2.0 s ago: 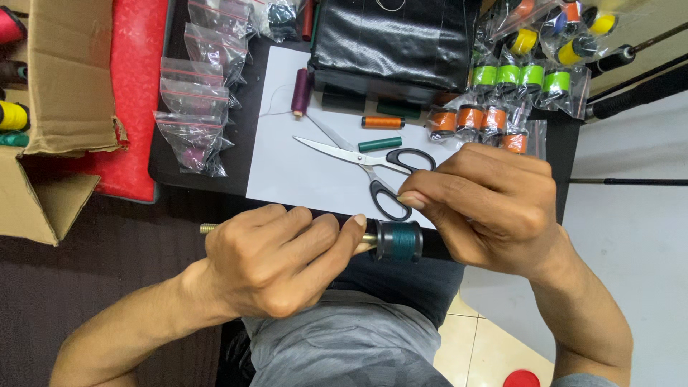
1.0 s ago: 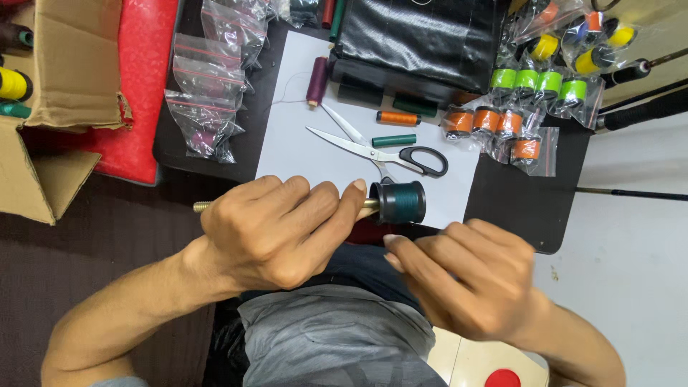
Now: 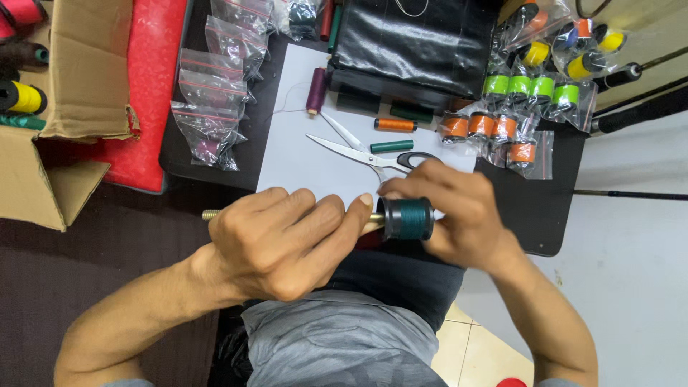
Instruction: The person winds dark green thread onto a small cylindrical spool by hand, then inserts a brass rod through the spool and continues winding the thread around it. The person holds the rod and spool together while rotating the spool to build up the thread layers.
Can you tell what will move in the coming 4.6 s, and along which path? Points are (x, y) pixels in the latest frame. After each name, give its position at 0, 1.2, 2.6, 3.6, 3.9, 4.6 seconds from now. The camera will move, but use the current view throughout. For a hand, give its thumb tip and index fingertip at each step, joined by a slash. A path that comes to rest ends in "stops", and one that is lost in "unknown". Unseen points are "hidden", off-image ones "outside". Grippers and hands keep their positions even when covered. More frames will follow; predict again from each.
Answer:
black spool of dark green thread: (407, 218) (404, 224) (392, 199) (398, 223) (401, 221) (387, 203)
threaded brass rod: (374, 218) (373, 223) (361, 200) (368, 222) (370, 220) (358, 203)
left hand: (361, 218)/(362, 203) (363, 225)/(363, 208) (339, 200)/(350, 186) (355, 223)/(358, 206) (355, 215)/(359, 204) (331, 206)/(346, 189)
right hand: (406, 198)/(386, 192) (423, 175)/(417, 184) (378, 223)/(367, 228) (413, 178)/(417, 183) (417, 171)/(418, 182) (365, 246)/(380, 244)

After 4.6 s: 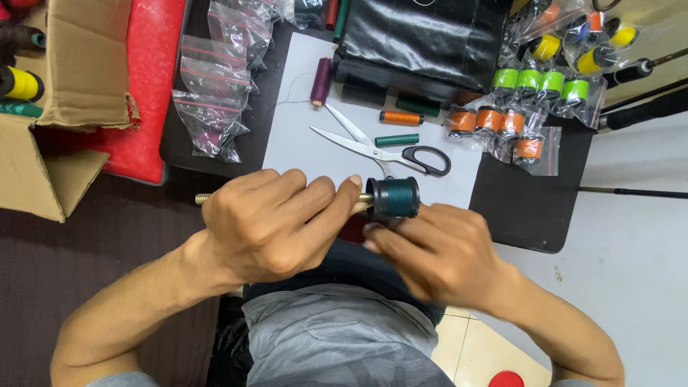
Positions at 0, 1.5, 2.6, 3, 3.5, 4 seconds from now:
black spool of dark green thread: (394, 198) (401, 219) (384, 190) (399, 220) (390, 211) (389, 206)
threaded brass rod: (364, 198) (376, 218) (355, 193) (368, 219) (358, 211) (359, 208)
left hand: (338, 200)/(352, 183) (364, 211)/(365, 201) (350, 193)/(344, 179) (354, 219)/(357, 204) (336, 209)/(345, 197) (357, 207)/(347, 193)
right hand: (370, 242)/(385, 239) (430, 194)/(433, 201) (383, 251)/(388, 239) (417, 168)/(416, 176) (379, 192)/(368, 192) (398, 254)/(403, 243)

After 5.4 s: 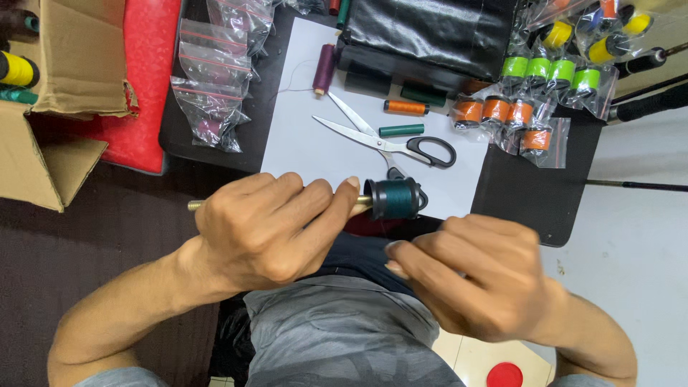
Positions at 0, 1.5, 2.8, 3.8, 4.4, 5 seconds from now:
black spool of dark green thread: (393, 199) (391, 201) (401, 221) (389, 192) (397, 218) (411, 237)
threaded brass rod: (362, 200) (360, 202) (366, 220) (356, 193) (372, 223) (377, 235)
left hand: (359, 195)/(348, 187) (344, 198)/(347, 186) (336, 231)/(353, 203) (353, 192)/(343, 178) (359, 224)/(359, 206) (364, 235)/(364, 217)
right hand: (394, 266)/(400, 252) (370, 244)/(379, 243) (382, 192)/(377, 191) (400, 264)/(400, 258) (418, 229)/(430, 230) (413, 189)/(420, 197)

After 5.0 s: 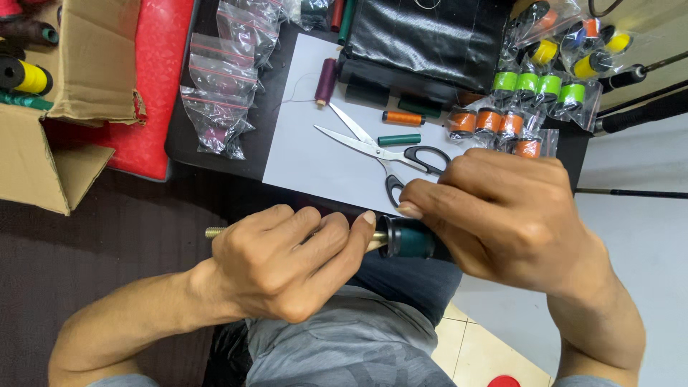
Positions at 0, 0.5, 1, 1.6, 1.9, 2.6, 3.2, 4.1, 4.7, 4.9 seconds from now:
black spool of dark green thread: (410, 239) (405, 223) (396, 202) (404, 237) (413, 243) (396, 204) (405, 233) (398, 209) (392, 232) (405, 240)
threaded brass rod: (377, 236) (371, 222) (366, 204) (376, 231) (381, 242) (366, 207) (377, 228) (365, 210) (373, 232) (374, 239)
left hand: (365, 237)/(364, 220) (347, 233)/(356, 206) (354, 204)/(353, 190) (364, 232)/(364, 213) (363, 247)/(368, 223) (354, 207)/(354, 193) (365, 229)/(365, 211) (349, 212)/(353, 193) (364, 230)/(361, 216) (360, 235)/(362, 221)
right hand: (411, 193)/(417, 201) (390, 203)/(381, 199) (393, 263)/(395, 250) (411, 200)/(416, 204) (406, 186)/(402, 183) (392, 266)/(393, 252) (418, 200)/(419, 204) (374, 235)/(363, 236) (408, 234)/(417, 226) (411, 204)/(415, 201)

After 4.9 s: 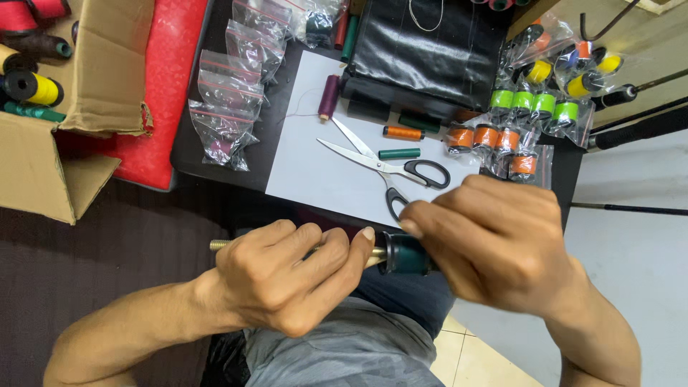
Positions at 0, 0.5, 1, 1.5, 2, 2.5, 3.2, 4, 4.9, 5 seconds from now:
black spool of dark green thread: (406, 254) (399, 232) (409, 248) (404, 238) (395, 218) (411, 254) (395, 205) (411, 246) (395, 211) (395, 215)
threaded brass rod: (376, 253) (372, 232) (380, 246) (372, 235) (366, 219) (380, 251) (367, 207) (380, 244) (364, 212) (365, 216)
left hand: (363, 249)/(365, 235) (363, 233)/(362, 216) (371, 239)/(367, 231) (348, 238)/(359, 221) (350, 215)/(352, 204) (370, 251)/(366, 236) (365, 208)/(355, 196) (366, 242)/(368, 230) (362, 216)/(353, 198) (352, 216)/(354, 202)
right hand: (413, 219)/(417, 216) (429, 226)/(429, 225) (424, 199)/(423, 208) (391, 209)/(380, 209) (397, 271)/(398, 258) (417, 198)/(412, 201) (381, 259)/(386, 247) (413, 192)/(411, 200) (385, 267)/(382, 255) (396, 271)/(392, 257)

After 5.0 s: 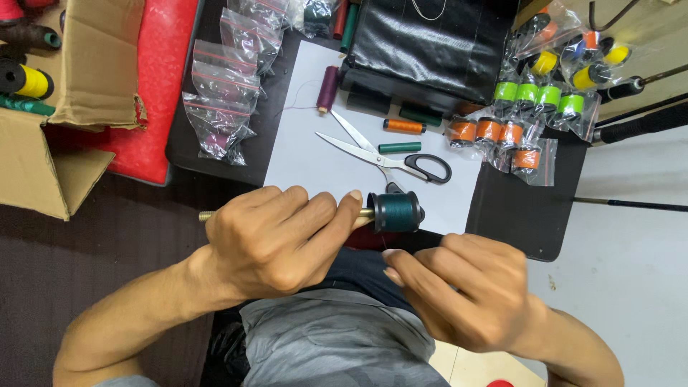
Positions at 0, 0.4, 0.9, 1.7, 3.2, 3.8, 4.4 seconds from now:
black spool of dark green thread: (394, 212) (388, 203) (394, 222) (395, 209) (409, 254) (411, 258) (399, 228)
threaded brass rod: (364, 213) (358, 203) (370, 223) (362, 209) (377, 251) (382, 255) (367, 226)
left hand: (350, 213)/(353, 199) (355, 201)/(345, 193) (358, 221)/(358, 212) (356, 207)/(348, 197) (362, 247)/(361, 235) (372, 253)/(367, 238) (358, 222)/(356, 210)
right hand: (395, 270)/(391, 255) (389, 267)/(389, 255) (407, 242)/(416, 230) (384, 229)/(375, 235) (394, 192)/(386, 202) (421, 174)/(412, 180) (399, 225)/(413, 243)

